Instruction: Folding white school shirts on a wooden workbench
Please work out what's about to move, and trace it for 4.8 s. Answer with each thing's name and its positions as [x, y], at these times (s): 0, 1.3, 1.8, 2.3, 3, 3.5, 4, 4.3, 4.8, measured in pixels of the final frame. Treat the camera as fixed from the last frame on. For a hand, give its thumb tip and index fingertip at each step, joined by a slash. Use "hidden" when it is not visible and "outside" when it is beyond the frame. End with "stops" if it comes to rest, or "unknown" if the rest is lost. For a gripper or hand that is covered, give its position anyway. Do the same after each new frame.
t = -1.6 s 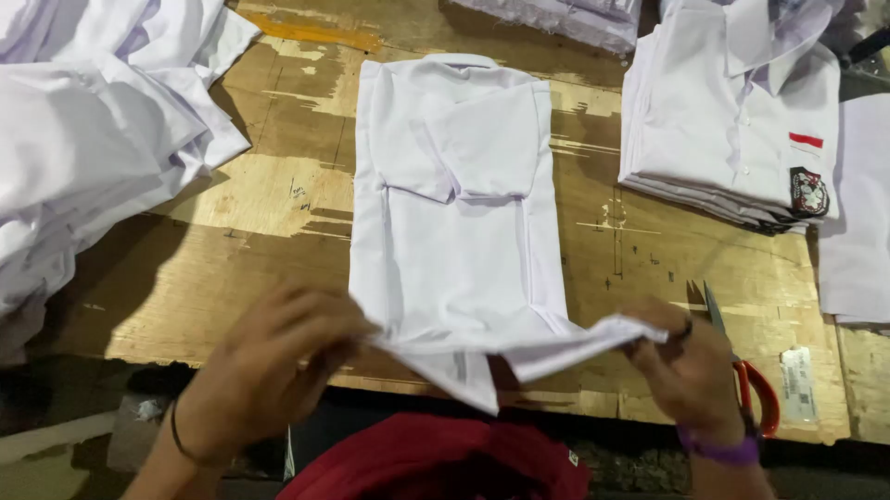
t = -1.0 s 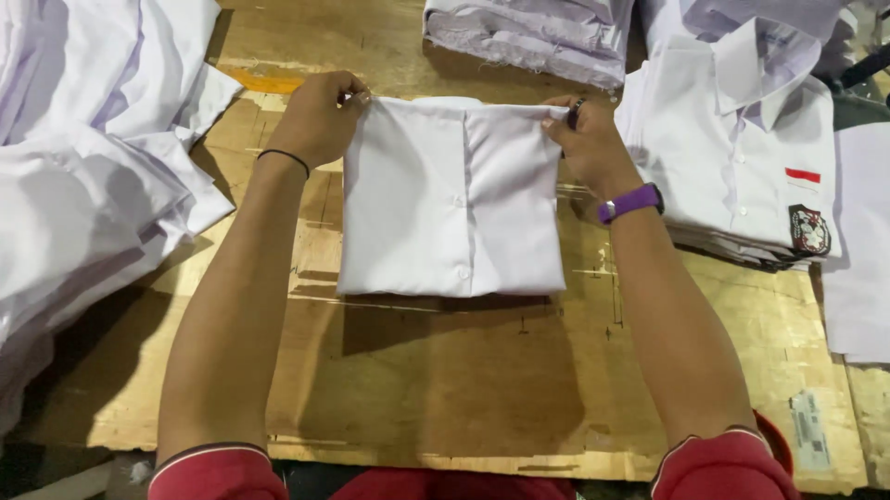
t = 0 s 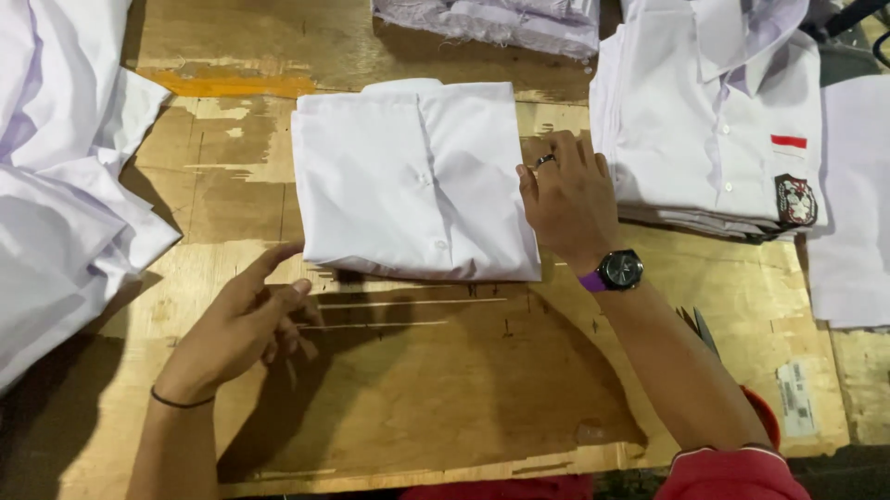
white school shirt: [414, 181] [416, 188] [418, 189] [420, 178] [452, 215] [448, 335] [442, 325] [442, 327] [435, 300]
left hand: [305, 285]/[308, 249] [329, 272]/[318, 278] [332, 291]/[321, 292] [318, 164]/[312, 186] [292, 212]/[285, 207] outside outside [343, 253]/[331, 206] [354, 209]/[309, 171]
right hand: [521, 170]/[540, 171] [522, 259]/[524, 248] [535, 250]/[540, 235] [525, 157]/[524, 166] [604, 189]/[593, 144] [601, 480]/outside [595, 426]/[581, 403] [501, 233]/[482, 214] [367, 221]/[370, 173]

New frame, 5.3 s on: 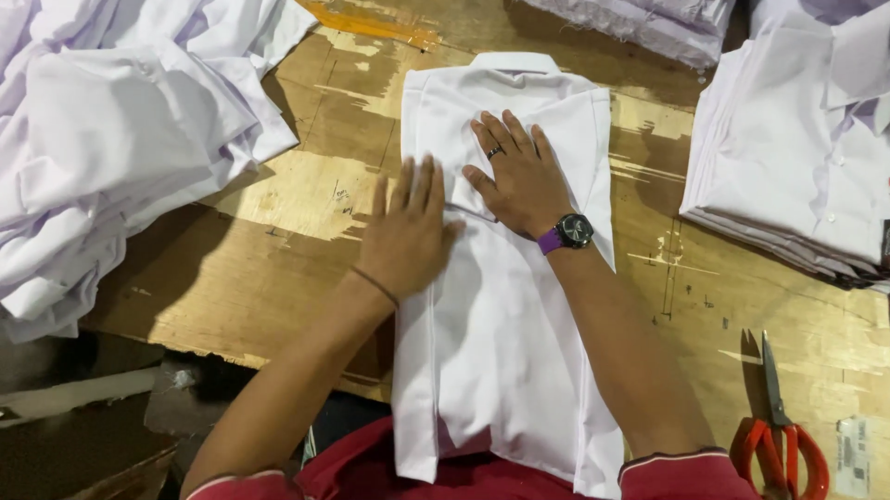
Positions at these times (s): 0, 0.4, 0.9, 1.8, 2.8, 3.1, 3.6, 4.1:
white school shirt: [503, 264] [505, 261] [493, 240] [493, 209] [499, 215] [501, 213] [499, 212] [491, 202]
left hand: [462, 220]/[440, 165] [475, 386]/[445, 317] [476, 396]/[447, 329] [448, 330]/[445, 266] [485, 121]/[475, 110] [477, 129]/[463, 98] [457, 8]/outside [433, 15]/[444, 20]
right hand: [468, 168]/[474, 123] [466, 154]/[471, 107] [405, 124]/[411, 84] [478, 99]/[478, 66] [516, 158]/[511, 133] [505, 154]/[507, 128] [551, 6]/outside [544, 19]/[536, 33]

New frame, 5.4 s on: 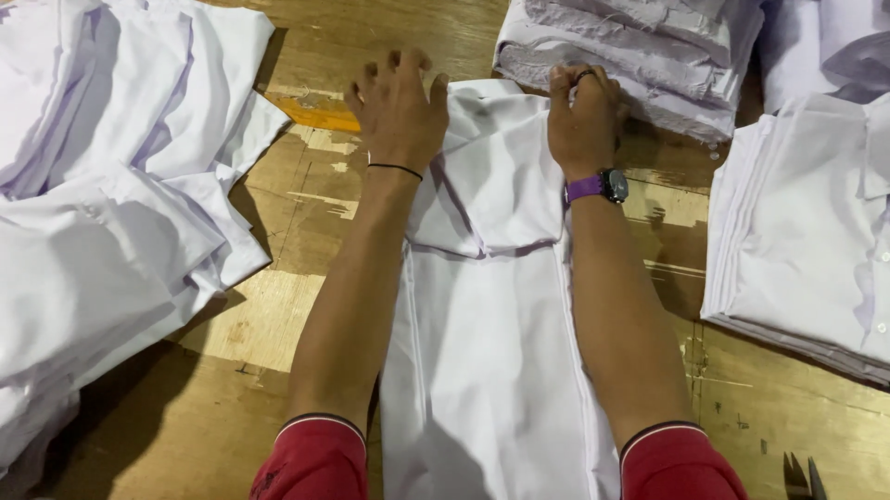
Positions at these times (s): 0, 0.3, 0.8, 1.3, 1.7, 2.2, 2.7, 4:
white school shirt: [487, 294] [490, 295] [488, 296] [489, 294] [489, 291] [489, 291] [498, 311] [489, 327]
left hand: [442, 78]/[425, 71] [504, 108]/[506, 77] [539, 121]/[510, 113] [514, 133]/[493, 116] [508, 129]/[483, 133] [506, 126]/[483, 133] [513, 145]/[503, 110] [575, 209]/[559, 160]
right hand: [561, 68]/[557, 87] [575, 94]/[568, 100] [591, 96]/[576, 89] [571, 115]/[568, 101] [560, 104]/[563, 106] [564, 104]/[561, 108] [550, 171]/[567, 152] [519, 489]/[563, 418]

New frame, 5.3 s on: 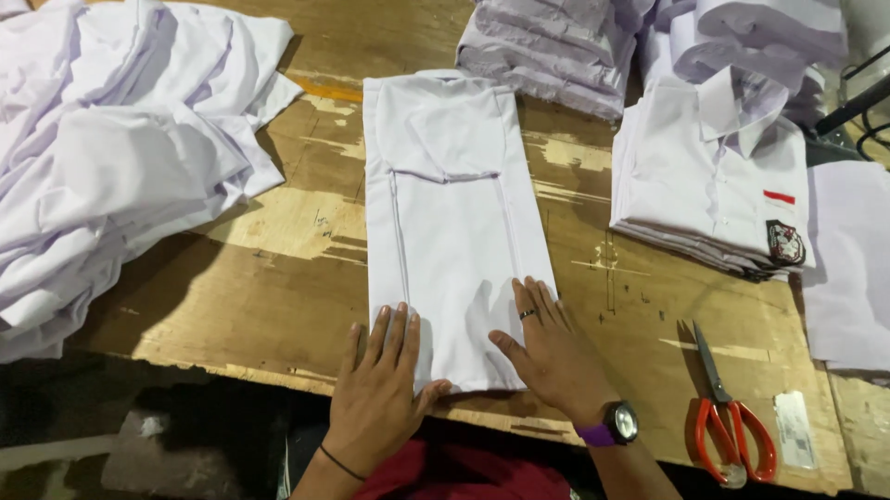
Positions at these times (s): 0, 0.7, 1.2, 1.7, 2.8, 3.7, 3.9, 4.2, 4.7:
left hand: [445, 381]/[417, 318] [451, 385]/[416, 326] [452, 401]/[414, 337] [450, 402]/[414, 340] [423, 396]/[426, 376] [446, 347]/[414, 286] [461, 389]/[450, 324] [458, 390]/[457, 334] [482, 428]/[475, 357]
right hand: [491, 333]/[516, 281] [488, 346]/[512, 294] [471, 264]/[478, 230] [367, 166]/[374, 134] [338, 145]/[358, 113] [483, 309]/[483, 263] [489, 378]/[488, 322] [483, 388]/[484, 323] [483, 408]/[480, 342]

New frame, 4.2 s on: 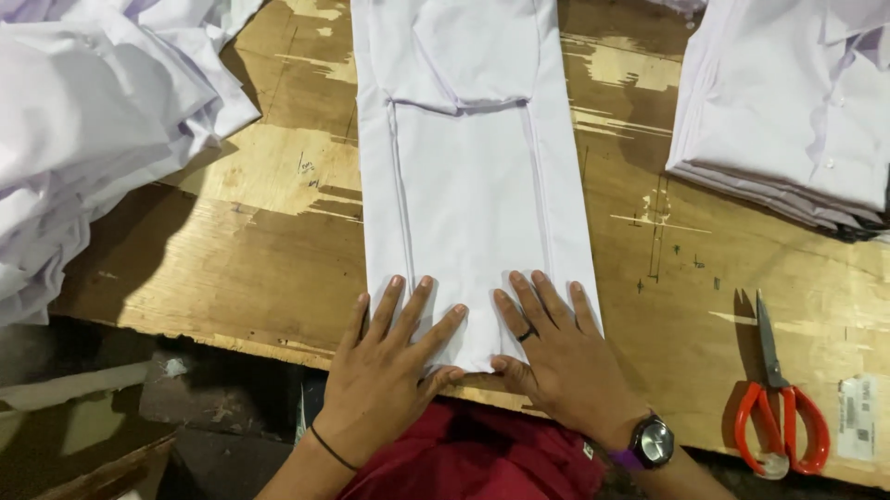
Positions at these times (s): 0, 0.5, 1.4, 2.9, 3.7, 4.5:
left hand: [462, 369]/[461, 307] [487, 407]/[481, 335] [403, 374]/[398, 364] [400, 390]/[424, 364] [401, 392]/[406, 367] [368, 407]/[400, 378]
right hand: [491, 363]/[496, 291] [491, 383]/[489, 315] [470, 386]/[462, 335] [450, 387]/[438, 358] [437, 380]/[430, 367] [417, 392]/[412, 374]

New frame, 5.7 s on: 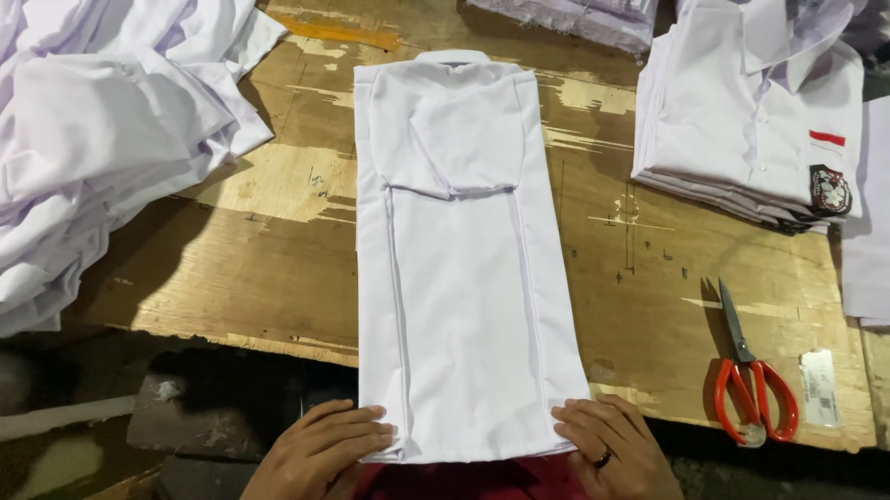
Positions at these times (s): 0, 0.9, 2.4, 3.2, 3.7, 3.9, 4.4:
white school shirt: [462, 257] [465, 198] [450, 158] [454, 152] [455, 154] [457, 156] [458, 161]
left hand: [370, 456]/[390, 441] [371, 209]/[380, 192] [368, 85]/[348, 48] [366, 214]/[362, 217] [371, 225]/[371, 224] [369, 227]/[375, 233] [361, 237]/[361, 246]
right hand: [568, 446]/[557, 425] [596, 196]/[597, 176] [534, 80]/[546, 64] [550, 233]/[557, 225] [547, 232]/[547, 237] stops

